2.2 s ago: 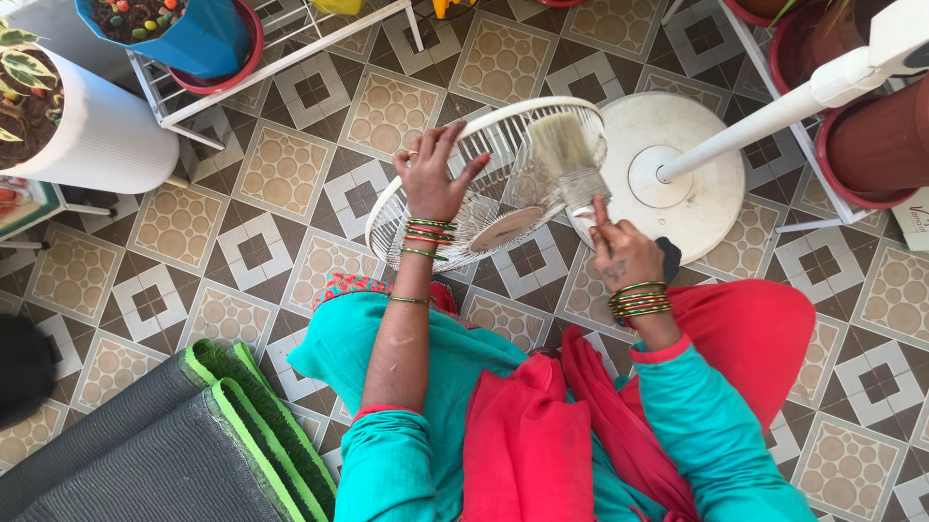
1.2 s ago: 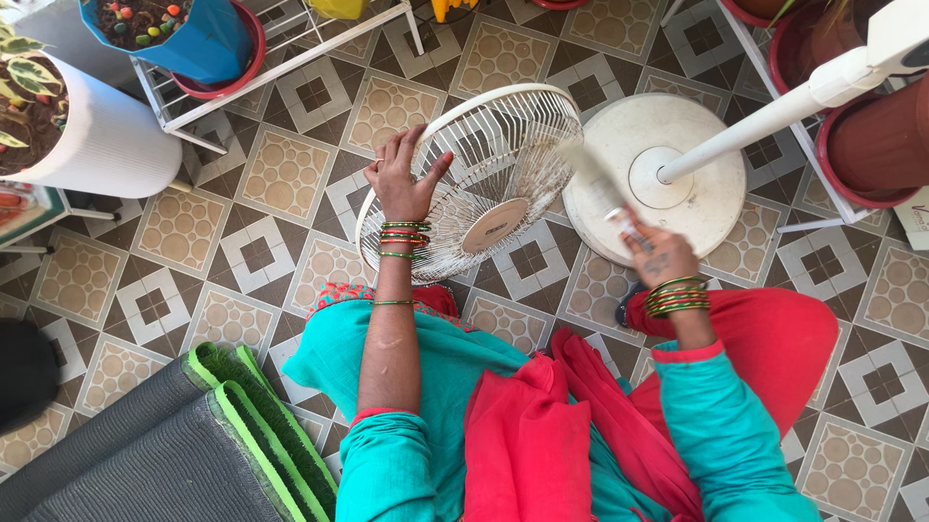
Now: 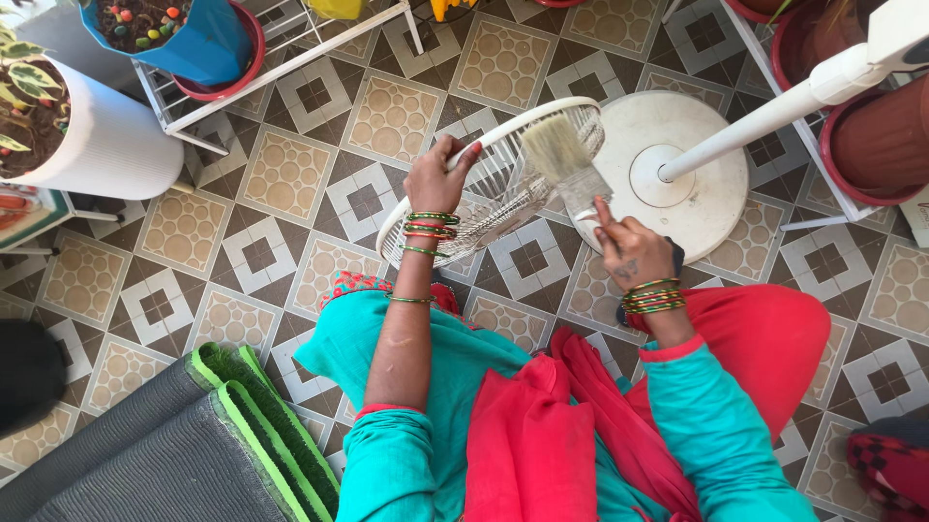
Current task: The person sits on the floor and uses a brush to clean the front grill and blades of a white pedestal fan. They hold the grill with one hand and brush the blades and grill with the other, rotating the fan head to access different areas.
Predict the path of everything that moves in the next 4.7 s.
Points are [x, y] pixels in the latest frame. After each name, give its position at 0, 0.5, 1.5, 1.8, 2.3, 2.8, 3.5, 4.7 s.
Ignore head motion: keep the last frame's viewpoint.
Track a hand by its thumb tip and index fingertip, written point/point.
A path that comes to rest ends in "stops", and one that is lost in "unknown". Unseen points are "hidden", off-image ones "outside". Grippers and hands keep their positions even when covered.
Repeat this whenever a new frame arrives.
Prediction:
white wire fan grill: [489, 184] [465, 192] [457, 195] [454, 197] [441, 191] [436, 189] [479, 195] [467, 190]
wide paintbrush with white handle: [579, 184] [524, 213] [593, 180] [568, 179] [523, 201] [514, 241] [612, 175] [512, 232]
left hand: [480, 148]/[461, 155] [479, 148]/[476, 124] [463, 157]/[456, 128] [467, 165]/[461, 135] [439, 152]/[424, 129] [427, 149]/[412, 128] [484, 158]/[466, 170] [460, 142]/[447, 118]
right hand: [599, 233]/[594, 207] [556, 262]/[537, 224] [607, 226]/[613, 193] [582, 221]/[585, 190] [546, 250]/[539, 220] [539, 275]/[528, 250] [624, 218]/[633, 193] [541, 284]/[523, 244]

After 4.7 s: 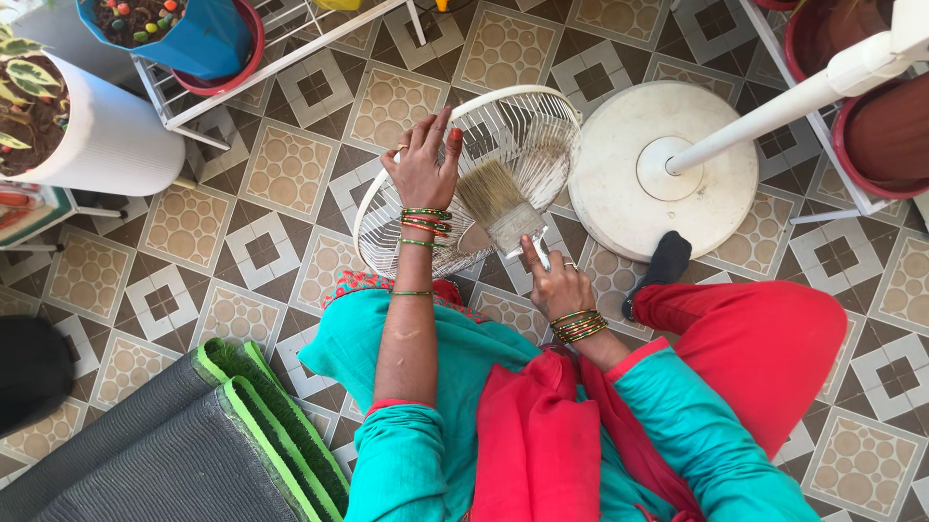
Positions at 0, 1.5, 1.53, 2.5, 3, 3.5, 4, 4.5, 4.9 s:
white wire fan grill: [467, 183] [457, 180] [457, 180] [461, 187] [449, 184] [435, 185] [444, 203] [485, 192] [486, 162]
wide paintbrush with white handle: [514, 225] [524, 219] [524, 219] [576, 180] [522, 223] [515, 255] [581, 193] [623, 180] [596, 173]
left hand: [459, 133]/[446, 109] [457, 145]/[416, 111] [457, 145]/[416, 111] [461, 166]/[426, 123] [440, 158]/[400, 121] [414, 166]/[371, 135] [411, 194]/[379, 154] [439, 170]/[440, 173] [421, 159]/[411, 153]
right hand: [543, 277]/[525, 237] [543, 259]/[535, 225] [543, 260]/[535, 227] [586, 224]/[592, 197] [536, 262]/[536, 233] [541, 287]/[539, 268] [591, 229]/[594, 205] [631, 223]/[635, 196] [606, 218]/[609, 194]

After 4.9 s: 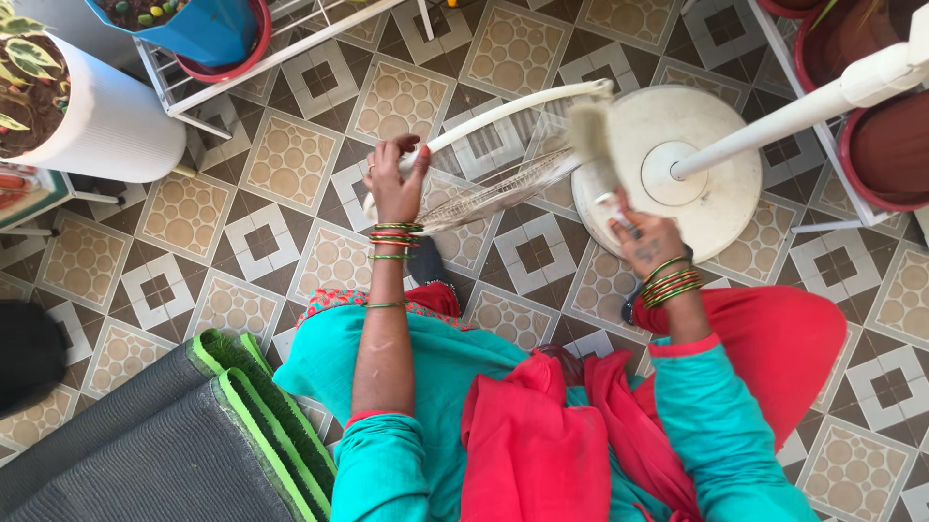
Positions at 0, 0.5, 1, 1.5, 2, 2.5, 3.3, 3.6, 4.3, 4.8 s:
white wire fan grill: [491, 161] [427, 183] [420, 182] [433, 190] [481, 179] [464, 187] [439, 181] [443, 181] stops
wide paintbrush with white handle: [601, 177] [489, 229] [490, 243] [580, 183] [553, 180] [508, 209] [522, 267] [576, 179] [516, 226] [530, 253]
left hand: [425, 156]/[416, 149] [452, 139]/[425, 120] [432, 130]/[404, 119] [449, 138]/[428, 146] [459, 143]/[446, 131] [453, 135]/[446, 136] [408, 130]/[401, 134] [431, 133]/[415, 136] [423, 129]/[409, 135] [433, 125]/[416, 132]
right hand: [609, 223]/[614, 198] [518, 279]/[499, 237] [520, 286]/[499, 251] [591, 230]/[594, 196] [566, 231]/[564, 193] [533, 263]/[517, 225] [541, 288]/[532, 271] [587, 226]/[590, 206] [530, 265]/[525, 232] [550, 279]/[554, 276]

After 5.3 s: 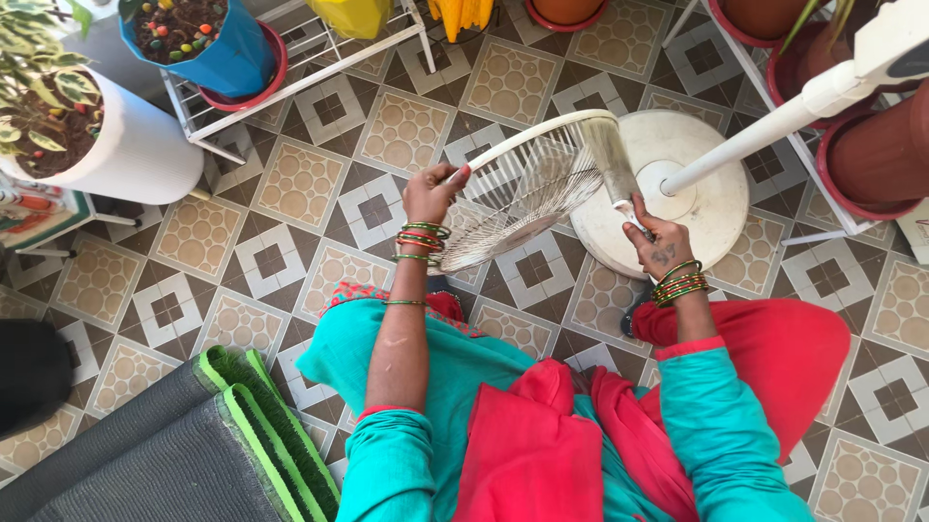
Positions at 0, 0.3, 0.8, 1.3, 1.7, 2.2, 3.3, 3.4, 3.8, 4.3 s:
white wire fan grill: [517, 191] [484, 194] [452, 205] [435, 198] [443, 212] [426, 204] [421, 214] [422, 210] [426, 212] [434, 209]
wide paintbrush with white handle: [620, 183] [567, 197] [505, 244] [531, 252] [565, 198] [490, 273] [554, 216] [550, 221] [555, 231] [543, 246]
left hand: [468, 167]/[462, 177] [469, 159]/[452, 148] [457, 151]/[455, 134] [411, 153]/[405, 137] [435, 166]/[432, 149] [388, 157]/[378, 142] [360, 168]/[358, 154] [361, 166]/[357, 152] [368, 163]/[364, 151] [383, 165]/[379, 153]
right hand: [625, 229]/[632, 197] [586, 245]/[580, 209] [527, 288]/[512, 254] [547, 284]/[543, 258] [569, 239]/[575, 207] [512, 308]/[507, 299] [557, 250]/[554, 250] [552, 255]/[550, 255] [554, 264]/[552, 272] [537, 291]/[541, 282]

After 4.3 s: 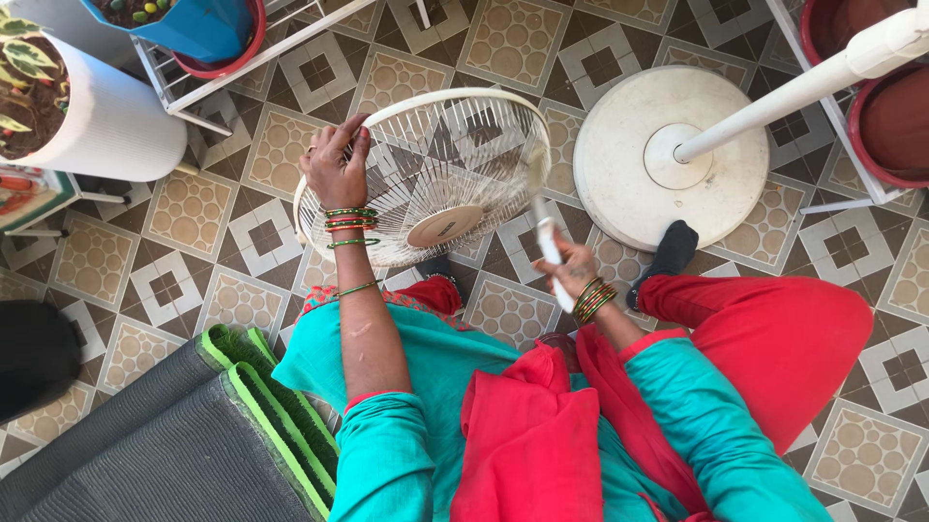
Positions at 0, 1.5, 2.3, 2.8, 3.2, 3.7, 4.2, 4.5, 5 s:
white wire fan grill: [424, 177] [431, 170] [469, 168] [471, 162] [467, 160] [465, 157] [461, 156] [459, 159] [468, 180]
wide paintbrush with white handle: [541, 215] [501, 231] [491, 288] [556, 223] [569, 208] [525, 241] [509, 248] [561, 197] [599, 163]
left hand: [367, 129]/[363, 116] [411, 112]/[402, 96] [531, 151]/[508, 79] [528, 140]/[512, 69] [514, 137]/[496, 69] [508, 134]/[486, 67] [499, 131]/[475, 65] [502, 132]/[477, 63] [536, 174]/[529, 93]
right hand: [535, 263]/[539, 253] [519, 276]/[515, 253] [516, 315]/[498, 287] [572, 264]/[566, 229] [580, 248]/[583, 221] [532, 267]/[535, 257] [528, 278]/[519, 255] [579, 234]/[577, 207] [603, 219]/[613, 187]

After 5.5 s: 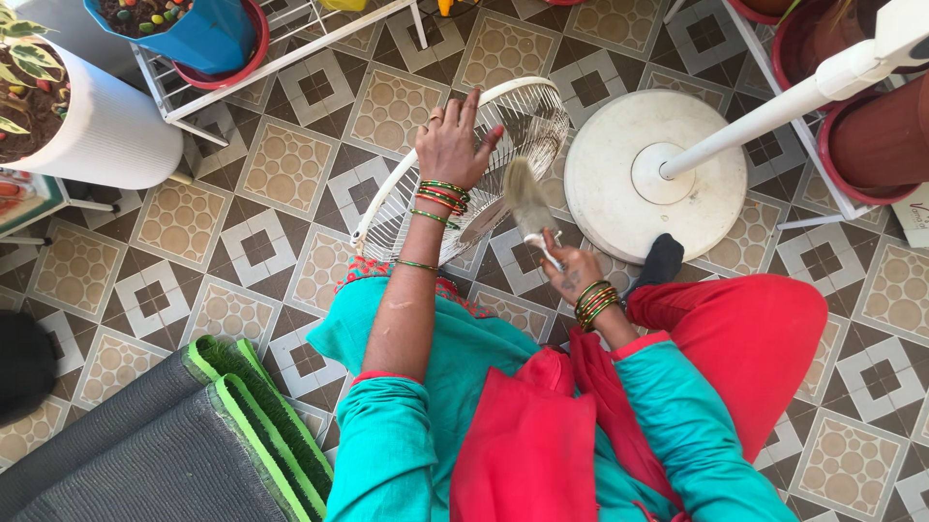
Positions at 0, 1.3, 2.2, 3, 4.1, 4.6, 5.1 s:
white wire fan grill: [462, 171] [466, 182] [459, 179] [464, 176] [465, 180] [529, 164] [509, 157]
wide paintbrush with white handle: [534, 219] [575, 185] [523, 247] [506, 255] [617, 192] [661, 167] [589, 191]
left hand: [504, 127]/[473, 83] [506, 130]/[496, 104] [490, 120]/[481, 105] [502, 122]/[491, 100] [498, 121]/[484, 122] [496, 139]/[495, 135] [496, 125]/[476, 98]
right hand: [543, 263]/[541, 232] [584, 237]/[594, 198] [546, 289]/[533, 254] [533, 295]/[516, 263] [624, 238]/[630, 203] [656, 217]/[671, 188] [594, 241]/[599, 211]

